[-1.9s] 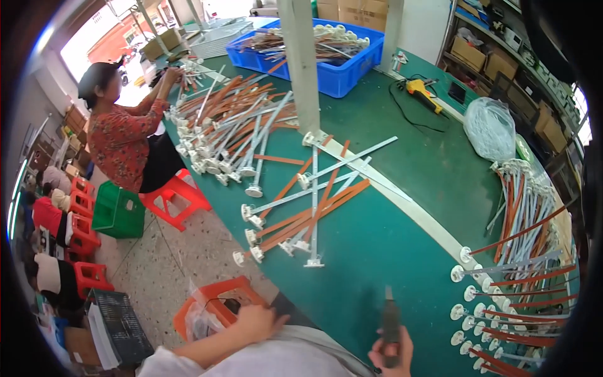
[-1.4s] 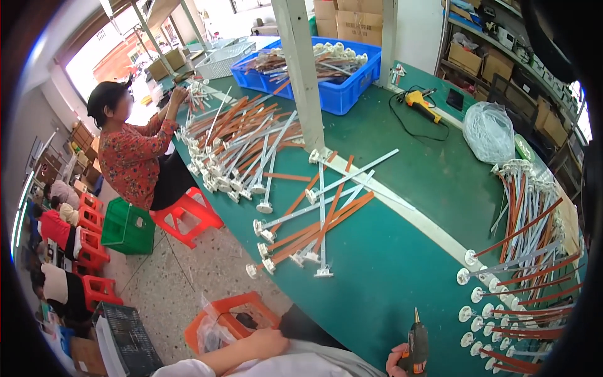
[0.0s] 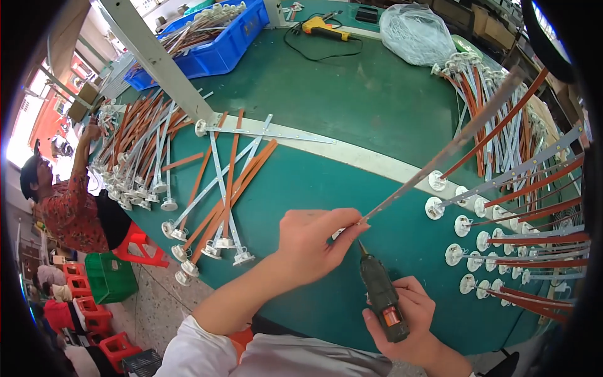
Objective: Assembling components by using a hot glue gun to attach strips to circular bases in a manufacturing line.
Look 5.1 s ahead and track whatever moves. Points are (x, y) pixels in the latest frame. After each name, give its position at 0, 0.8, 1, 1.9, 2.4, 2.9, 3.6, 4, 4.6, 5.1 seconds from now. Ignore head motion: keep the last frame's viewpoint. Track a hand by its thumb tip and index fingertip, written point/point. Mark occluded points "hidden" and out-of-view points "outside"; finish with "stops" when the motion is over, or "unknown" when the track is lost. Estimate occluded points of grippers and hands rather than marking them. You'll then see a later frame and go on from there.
dark green hot glue gun: (381, 292) (370, 282) (370, 282) (372, 279) (366, 279) (363, 280) (359, 280) (363, 280) (362, 276) (369, 275)
orange-backed LED strip on round base: (438, 156) (432, 157) (433, 156) (441, 162) (400, 160) (337, 154) (342, 161) (338, 154) (320, 171) (316, 136)
left hand: (358, 222)/(358, 218) (359, 227)/(345, 230) (359, 228)/(346, 229) (359, 227)/(344, 230) (359, 227)/(344, 230) (349, 224)/(344, 223) (349, 224)/(341, 225) (356, 225)/(341, 228) (342, 226)/(356, 225) (347, 224)/(345, 216)
right hand: (374, 311)/(377, 300) (364, 300)/(369, 297) (363, 300)/(369, 298) (362, 297)/(372, 300) (358, 298)/(369, 302) (356, 298)/(368, 303) (356, 295)/(369, 301) (356, 296)/(370, 301) (355, 294)/(370, 298) (361, 296)/(375, 298)

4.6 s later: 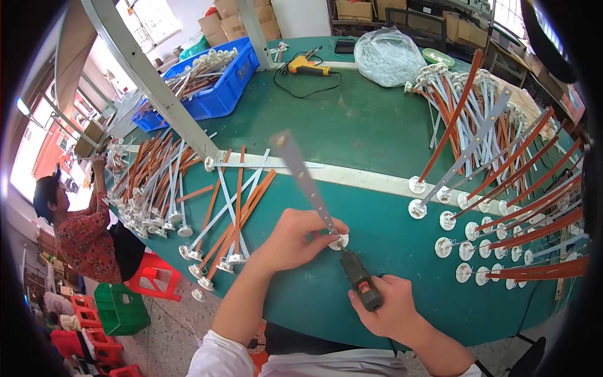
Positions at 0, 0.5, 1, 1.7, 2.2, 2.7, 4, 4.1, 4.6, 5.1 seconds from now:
dark green hot glue gun: (359, 278) (364, 276) (371, 278) (373, 272) (375, 271) (373, 272) (364, 286) (357, 290) (337, 297) (339, 295)
orange-backed LED strip on round base: (310, 190) (306, 162) (309, 166) (320, 165) (322, 164) (319, 162) (295, 140) (312, 120) (411, 112) (409, 116)
left hand: (335, 235)/(346, 232) (339, 233)/(336, 226) (346, 229)/(340, 227) (350, 230)/(339, 229) (349, 230)/(339, 228) (348, 230)/(340, 227) (337, 194)/(329, 193) (344, 183)/(336, 183) (397, 168)/(385, 168) (400, 178)/(388, 168)
right hand: (355, 295)/(369, 297) (360, 295)/(373, 296) (373, 294)/(382, 291) (372, 288)/(384, 290) (374, 288)/(384, 291) (373, 289)/(384, 292) (367, 302)/(381, 298) (363, 306)/(378, 302) (350, 318)/(359, 304) (349, 312)/(361, 303)

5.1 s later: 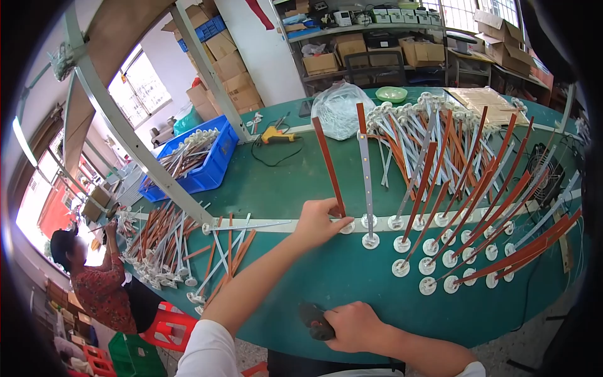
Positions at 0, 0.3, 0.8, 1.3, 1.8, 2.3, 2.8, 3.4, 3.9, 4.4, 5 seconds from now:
dark green hot glue gun: (316, 320) (316, 320) (326, 305) (331, 307) (332, 311) (330, 312) (336, 307) (328, 309) stops
orange-backed LED strip on round base: (249, 226) (249, 226) (249, 226) (249, 226) (249, 226) (224, 225) (205, 223) (258, 233) stops
white LED strip on round base: (222, 254) (222, 254) (222, 254) (222, 254) (237, 266) stops
left hand: (354, 219)/(344, 213) (342, 247)/(326, 243) (187, 288)/(182, 286) (224, 266)/(213, 270) (236, 252)/(228, 254) (222, 228)/(222, 228) (264, 261)/(260, 258) (298, 277)/(294, 275) stops
right hand: (326, 334)/(337, 326) (326, 333)/(338, 326) (332, 321)/(343, 315) (338, 330)/(323, 317) (342, 334)/(322, 318) (345, 333)/(327, 326) (334, 330)/(335, 321) (331, 318)/(339, 315) stops

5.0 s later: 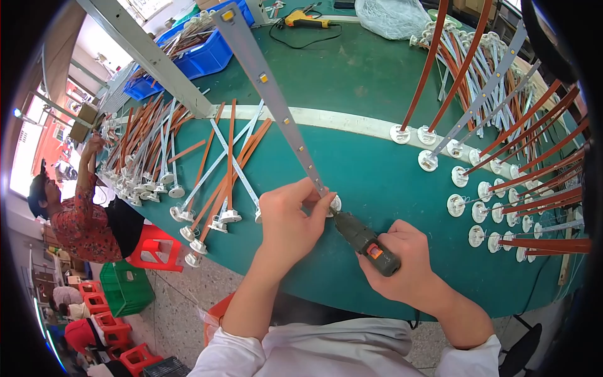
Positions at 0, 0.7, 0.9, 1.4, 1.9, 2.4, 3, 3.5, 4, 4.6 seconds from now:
dark green hot glue gun: (366, 242) (366, 243) (365, 244) (367, 239) (365, 234) (367, 233) (368, 234) (368, 232) (419, 281) (437, 276)
orange-backed LED strip on round base: (283, 115) (265, 151) (246, 137) (275, 118) (298, 109) (304, 108) (306, 105) (318, 99) (396, 75) (416, 81)
left hand: (332, 193)/(326, 192) (335, 200)/(336, 188) (328, 200)/(329, 189) (331, 188)/(327, 184) (334, 189)/(327, 185) (332, 187)/(326, 185) (333, 187)/(326, 186) (333, 188)/(327, 186) (399, 152)/(392, 148) (396, 173)/(389, 104)
right hand: (367, 255)/(378, 259) (368, 258)/(381, 258) (368, 259)/(381, 259) (367, 255)/(380, 256) (364, 250)/(371, 247) (365, 248)/(377, 250) (367, 249)/(379, 251) (368, 251)/(377, 247) (415, 303)/(422, 292) (428, 309)/(427, 283)

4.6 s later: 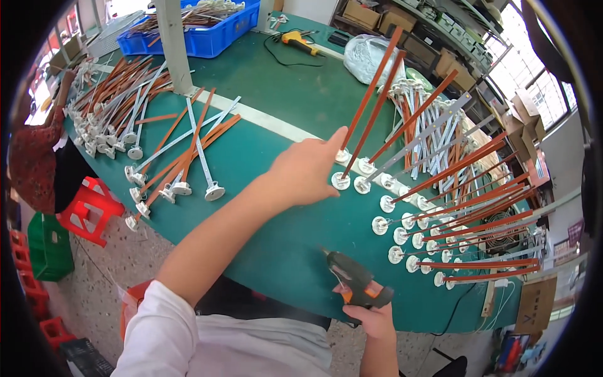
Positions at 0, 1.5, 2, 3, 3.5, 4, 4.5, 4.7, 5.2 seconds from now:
dark green hot glue gun: (358, 281) (343, 280) (290, 295) (270, 300) (270, 300) (265, 301) (268, 295) stops
orange-backed LED strip on round base: (194, 139) (225, 124) (152, 214) (169, 241) (177, 252) (184, 209) (188, 219) (223, 181) (170, 219)
left hand: (334, 187)/(345, 131) (193, 164)/(187, 162) (233, 250)/(235, 246) (239, 254)/(242, 251) (240, 256)/(243, 251) (238, 253)/(241, 249) (237, 254)/(248, 249) (236, 253)/(243, 249) (244, 251)/(245, 247)
right hand: (349, 310)/(349, 286) (340, 305)/(334, 294) (285, 310)/(292, 303) (273, 314)/(285, 308) (274, 314)/(284, 310) (273, 314)/(284, 311) (274, 311)/(285, 311) (276, 313)/(286, 312) (278, 311)/(287, 307)

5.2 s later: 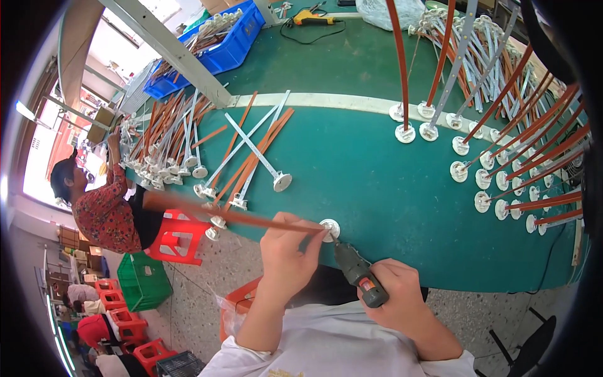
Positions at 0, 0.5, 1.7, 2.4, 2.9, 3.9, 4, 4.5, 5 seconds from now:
dark green hot glue gun: (359, 272) (360, 272) (358, 278) (433, 245) (438, 247) (436, 246) (436, 246) (435, 244) (442, 244)
orange-backed LED strip on round base: (240, 218) (234, 215) (237, 213) (266, 120) (339, 33) (353, 30) stops
left hand: (323, 231)/(322, 227) (323, 231)/(322, 228) (325, 233)/(324, 230) (333, 189)/(329, 186) (353, 100)/(348, 96) (365, 94)/(364, 88) (365, 95)/(364, 87) (365, 119)/(352, 105) (229, 147)/(225, 152)
right hand: (366, 288)/(374, 282) (367, 288)/(376, 284) (368, 290)/(376, 287) (427, 268)/(420, 258) (430, 270)/(421, 262) (430, 268)/(422, 260) (430, 268)/(422, 260) (430, 265)/(419, 258) (436, 268)/(423, 261)

